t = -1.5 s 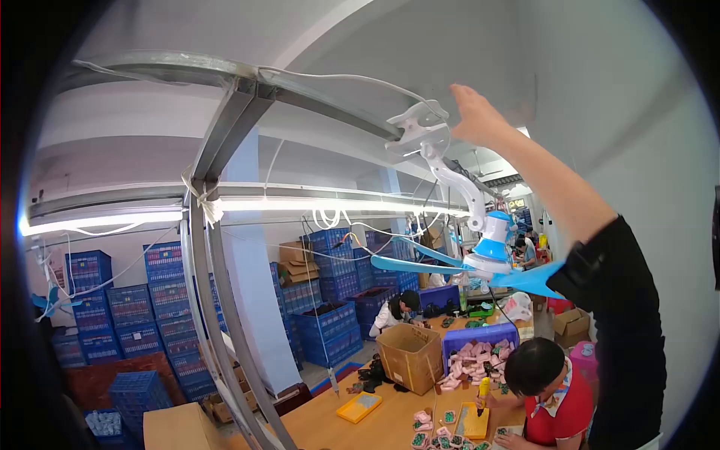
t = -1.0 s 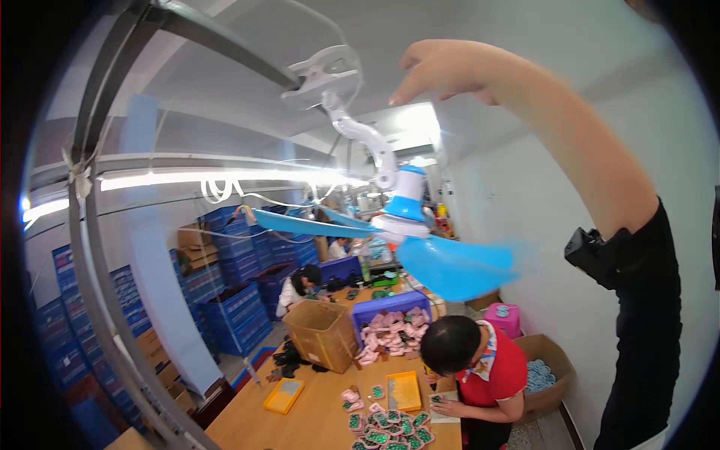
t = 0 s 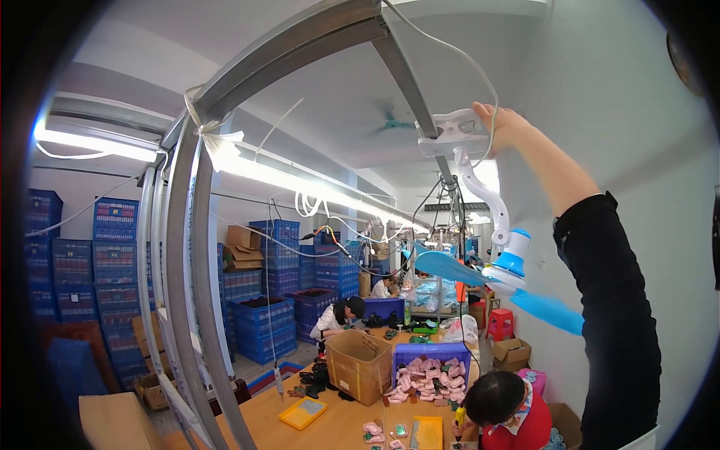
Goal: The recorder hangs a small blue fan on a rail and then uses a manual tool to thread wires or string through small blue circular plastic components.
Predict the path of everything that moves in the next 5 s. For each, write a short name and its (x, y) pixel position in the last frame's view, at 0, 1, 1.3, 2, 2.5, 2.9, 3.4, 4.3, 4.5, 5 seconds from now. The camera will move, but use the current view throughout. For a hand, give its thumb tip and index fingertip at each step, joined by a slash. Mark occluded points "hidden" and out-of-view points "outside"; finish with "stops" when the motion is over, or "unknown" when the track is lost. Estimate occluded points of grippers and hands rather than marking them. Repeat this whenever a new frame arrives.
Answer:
small blue clip-on fan: (510, 256) (538, 307) (509, 358) (446, 395) (479, 331) (511, 309) (543, 310) (587, 250) (576, 241) (561, 248)
left hand: outside outside (320, 374)/(320, 361) (366, 261)/(349, 220) (365, 263)/(336, 239) (382, 268)/(341, 254) (408, 270)/(368, 255) (419, 178)/(435, 198) (383, 176)/(381, 195) (442, 93)/(443, 119)
right hand: (494, 155)/(478, 110) (536, 171)/(516, 133) (484, 210)/(462, 166) (410, 255)/(380, 189) (639, 268)/(643, 210) outside (469, 266)/(474, 259) (508, 203)/(517, 195) (491, 190)/(502, 180) (477, 212)/(486, 204)

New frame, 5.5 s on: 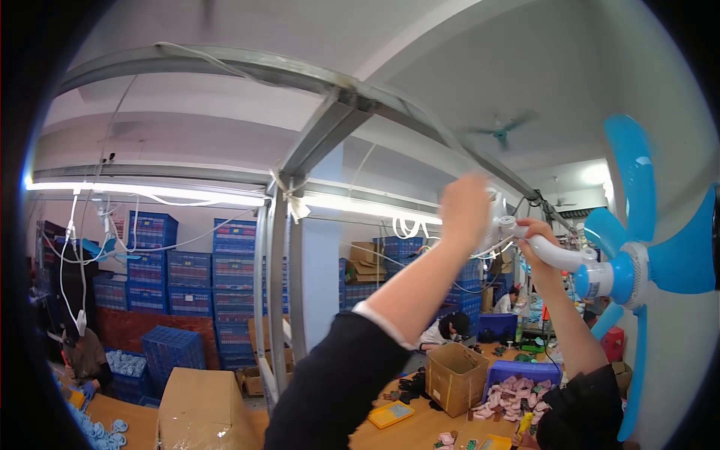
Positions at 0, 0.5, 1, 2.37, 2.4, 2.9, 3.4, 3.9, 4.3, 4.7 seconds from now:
small blue clip-on fan: (605, 279) (592, 266) (567, 285) (424, 291) (422, 292) (428, 296) (423, 281) (424, 289) (429, 289) (431, 289)
left hand: (486, 187)/(478, 186) (468, 231)/(439, 217) (458, 220)/(429, 210) (432, 188)/(421, 160) (433, 187)/(422, 160) (431, 186)/(424, 162) (432, 177)/(422, 150) (437, 182)/(425, 142) (453, 237)/(415, 268) (407, 377)/(420, 315)
right hand: (523, 243)/(529, 236) (497, 231)/(501, 228) (480, 232)/(491, 211) outside outside (505, 163)/(504, 161) (477, 177)/(474, 170) (485, 181)/(493, 174) (463, 163)/(475, 165) (462, 164)/(469, 159)

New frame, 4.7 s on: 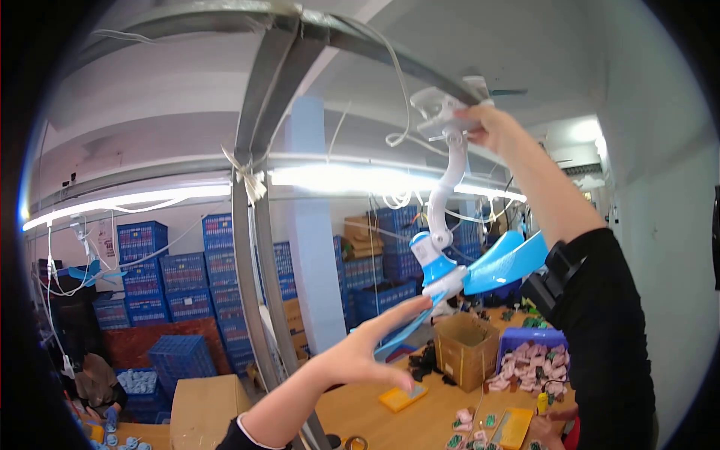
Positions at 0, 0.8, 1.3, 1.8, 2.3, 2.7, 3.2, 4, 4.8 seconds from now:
small blue clip-on fan: (434, 263) (430, 270) (443, 257) (439, 252) (439, 249) (440, 250) (435, 251) (439, 251) (437, 257)
left hand: (415, 387)/(424, 301) (434, 312)/(418, 280) (442, 300)/(436, 264) (446, 294)/(444, 264) (444, 288)/(444, 260) (445, 286)/(445, 258) (438, 290)/(438, 262) (449, 297)/(444, 263) (437, 295)/(431, 246)
right hand: (454, 114)/(461, 108) (461, 148)/(480, 144) (468, 201)/(479, 192) (445, 165)/(457, 169) (450, 142)/(465, 148) (448, 142)/(457, 149) (491, 124)/(490, 75) (459, 113)/(455, 73) (567, 265)/(569, 222)

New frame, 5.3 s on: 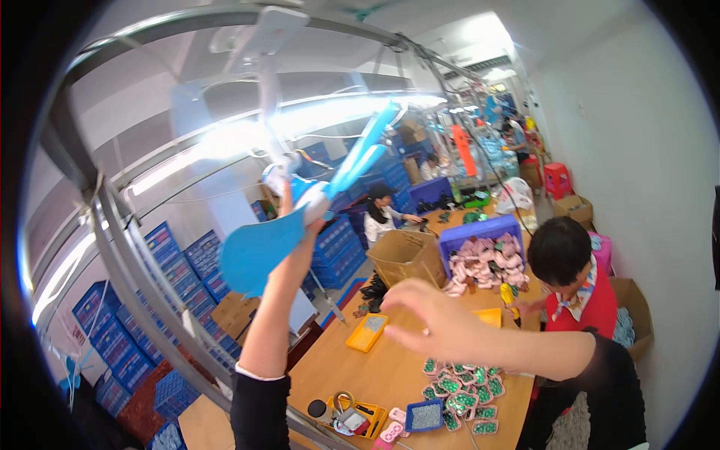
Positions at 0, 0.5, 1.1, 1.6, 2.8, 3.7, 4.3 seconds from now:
small blue clip-on fan: (292, 189) (277, 198) stops
left hand: (316, 223)/(285, 183) (296, 258)/(269, 236) (162, 323)/(149, 290) (223, 361)/(170, 333) (217, 366)/(193, 337) (229, 362)/(204, 337) unknown
right hand: (392, 334)/(391, 312) (476, 409)/(472, 404) (365, 202)/(337, 207) (235, 48)/(216, 42) (293, 50)/(265, 42) (200, 393)/(180, 369) outside

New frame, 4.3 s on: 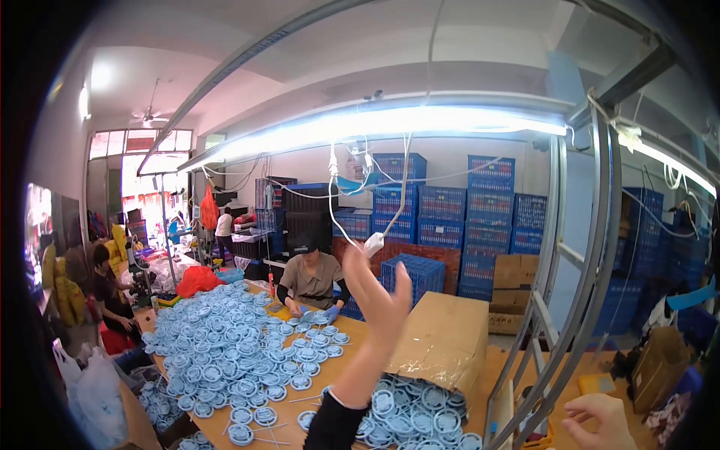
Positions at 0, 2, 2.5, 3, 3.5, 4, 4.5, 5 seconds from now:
right hand: (576, 421)/(576, 406) outside outside unknown

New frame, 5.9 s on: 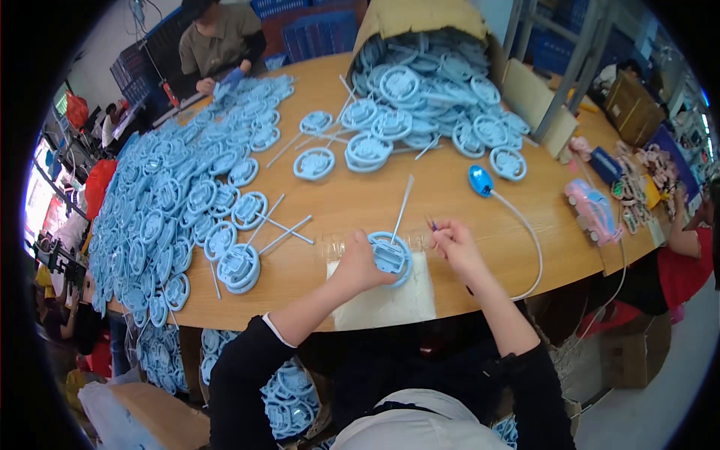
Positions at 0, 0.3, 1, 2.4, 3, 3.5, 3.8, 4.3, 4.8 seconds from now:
light blue steering-wheel toy remote with antenna: (387, 259) (374, 278) (401, 293) (417, 319) (399, 312) (390, 303) (391, 307) (397, 310) (321, 289)
probe tool on white cable with blue oval base: (441, 241) (430, 292) (421, 296) (443, 324) (433, 311) (429, 303) (429, 306) (425, 309) (425, 286)
left hand: (393, 274)/(367, 236) (394, 305)/(356, 267) (410, 324)/(384, 286) (400, 335)/(401, 315) (382, 322)/(383, 304) (371, 312)/(371, 299) (373, 317)/(375, 306) (380, 318)/(384, 309) (305, 299)/(311, 294)
right hand: (436, 234)/(435, 229) (432, 291)/(430, 285) (419, 308)/(431, 289) (439, 331)/(451, 312) (422, 318)/(431, 299) (416, 311)/(425, 292) (416, 314)/(424, 294) (416, 318)/(424, 297) (421, 295)/(429, 286)

